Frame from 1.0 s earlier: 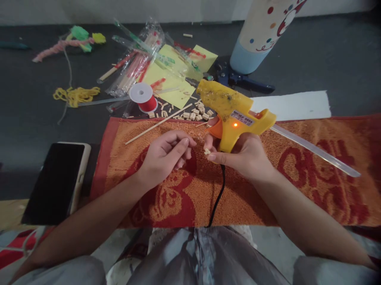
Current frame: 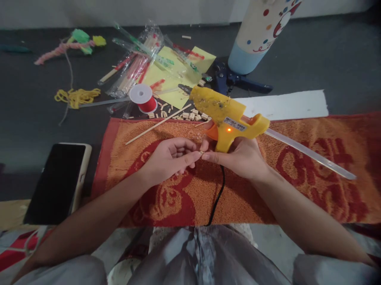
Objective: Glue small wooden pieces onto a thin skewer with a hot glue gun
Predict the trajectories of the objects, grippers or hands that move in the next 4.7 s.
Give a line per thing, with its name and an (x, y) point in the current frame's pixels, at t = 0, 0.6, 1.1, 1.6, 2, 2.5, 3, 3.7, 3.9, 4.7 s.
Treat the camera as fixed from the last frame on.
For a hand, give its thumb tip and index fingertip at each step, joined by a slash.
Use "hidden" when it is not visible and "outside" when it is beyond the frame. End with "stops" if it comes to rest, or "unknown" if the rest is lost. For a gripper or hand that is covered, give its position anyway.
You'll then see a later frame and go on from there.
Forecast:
yellow hot glue gun: (226, 118) (229, 113) (240, 110) (228, 115) (229, 118) (227, 120) (230, 120) (237, 112) (241, 112) (230, 132)
small glued cluster of wooden pieces: (202, 154) (198, 149) (186, 134) (201, 153) (204, 156) (205, 158) (205, 158) (198, 144) (187, 132) (173, 120)
left hand: (206, 157)/(197, 156) (199, 151)/(195, 151) (187, 134)/(182, 136) (202, 159)/(198, 156) (207, 159)/(198, 158) (208, 159)/(198, 160) (208, 160)/(198, 159) (199, 148)/(197, 145) (190, 135)/(186, 132) (178, 125)/(175, 119)
right hand: (196, 160)/(205, 150) (203, 150)/(208, 147) (212, 138)/(216, 129) (200, 156)/(207, 145) (202, 159)/(208, 152) (200, 160)/(204, 145) (202, 161)/(206, 144) (212, 141)/(211, 141) (224, 137)/(213, 132) (225, 147)/(216, 156)

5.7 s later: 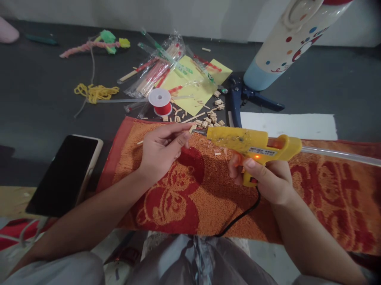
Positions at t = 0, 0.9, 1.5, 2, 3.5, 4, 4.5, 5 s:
yellow hot glue gun: (249, 146) (250, 147) (251, 146) (252, 145) (252, 145) (251, 145) (253, 144) (263, 140)
right hand: (242, 161)/(235, 174) (243, 162)/(234, 172) (243, 160)/(235, 175) (243, 159)/(236, 174) (245, 161)/(238, 178) (244, 161)/(238, 177) (244, 159)/(238, 172) (253, 154)/(240, 159)

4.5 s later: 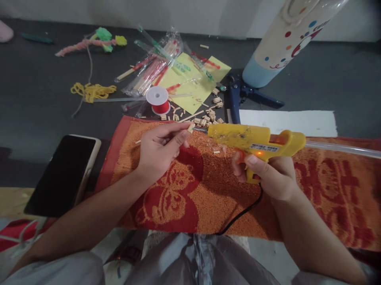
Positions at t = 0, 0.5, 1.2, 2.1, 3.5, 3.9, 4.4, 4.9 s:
yellow hot glue gun: (252, 142) (262, 137) (276, 134) (275, 138) stops
small glued cluster of wooden pieces: (191, 127) (190, 126) (190, 126) (211, 156) (203, 143) (206, 145) (206, 144) (207, 147)
tiny wooden piece: hidden hidden hidden hidden (214, 136) (214, 150) (214, 145) (211, 148)
left hand: (190, 133)/(191, 124) (191, 130)/(191, 124) (190, 129)/(191, 130) (211, 161)/(214, 158) (203, 147)/(205, 141) (208, 149)/(209, 143) (206, 147)/(206, 143) (211, 150)/(203, 149)
right hand: (243, 157)/(237, 170) (252, 152)/(239, 157) (268, 146)/(282, 134) (208, 98)/(206, 100) (222, 148)/(212, 133) (218, 151)/(212, 133) (213, 148)/(222, 131) (215, 151)/(224, 138)

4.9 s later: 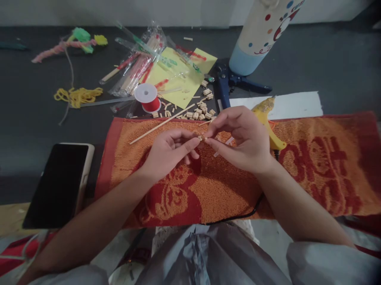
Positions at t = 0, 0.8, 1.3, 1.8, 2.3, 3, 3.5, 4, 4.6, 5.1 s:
left hand: (205, 140)/(198, 142) (199, 142)/(198, 147) (196, 146)/(196, 147) (195, 147)/(195, 147) (196, 146)/(196, 145) (197, 143)/(196, 142) (197, 147)/(198, 150) (197, 146)/(198, 150) (201, 138)/(196, 142) (199, 138)/(195, 147)
right hand: (209, 141)/(216, 127) (206, 141)/(214, 130) (206, 141)/(215, 138) (204, 142)/(216, 136) (205, 140)/(205, 144) (205, 140)/(205, 144) (209, 140)/(205, 147) (206, 140)/(204, 147) (198, 141)/(194, 134) (199, 144)/(196, 136)

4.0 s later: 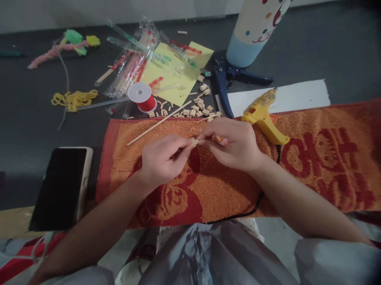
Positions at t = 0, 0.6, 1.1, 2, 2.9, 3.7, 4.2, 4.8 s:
small glued cluster of wooden pieces: (195, 142) (196, 135) (198, 138) (196, 139) (195, 141) (201, 133) (196, 137) (193, 136)
left hand: (193, 145)/(195, 149) (197, 137)/(193, 141) (195, 136)/(192, 146) (196, 139)/(193, 140) (189, 142)/(190, 146) (171, 129)/(173, 137) (196, 139)/(192, 136) (193, 134)/(190, 138)
right hand: (202, 139)/(200, 145) (193, 140)/(190, 132) (195, 143)/(192, 135) (192, 144)/(195, 139) (193, 145)/(195, 143) (195, 139)/(200, 131) (197, 140)/(192, 130) (197, 141)/(191, 130)

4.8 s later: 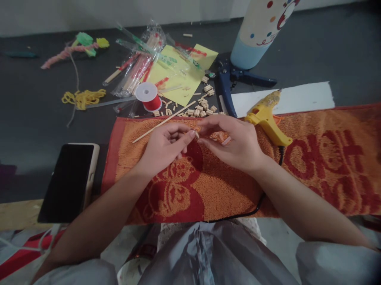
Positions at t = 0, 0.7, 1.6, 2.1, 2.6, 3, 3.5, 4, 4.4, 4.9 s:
small glued cluster of wooden pieces: (197, 135) (195, 131) (196, 133) (196, 130) (187, 123) (185, 123) (192, 127) (197, 132) stops
left hand: (198, 133)/(194, 136) (192, 128)/(192, 132) (196, 128)/(192, 134) (194, 126)/(193, 131) (186, 119)/(181, 127) (183, 119)/(179, 128) (190, 123)/(185, 131) (195, 131)/(190, 141) (195, 132)/(190, 140) (199, 132)/(192, 140)
right hand: (201, 139)/(195, 128) (203, 129)/(205, 124) (219, 112)/(222, 122) (196, 138)/(199, 140) (220, 110)/(226, 120) (216, 116)/(221, 126) (198, 140)/(201, 133) (204, 136)/(203, 140) (206, 135)/(203, 141) (211, 134)/(212, 140)

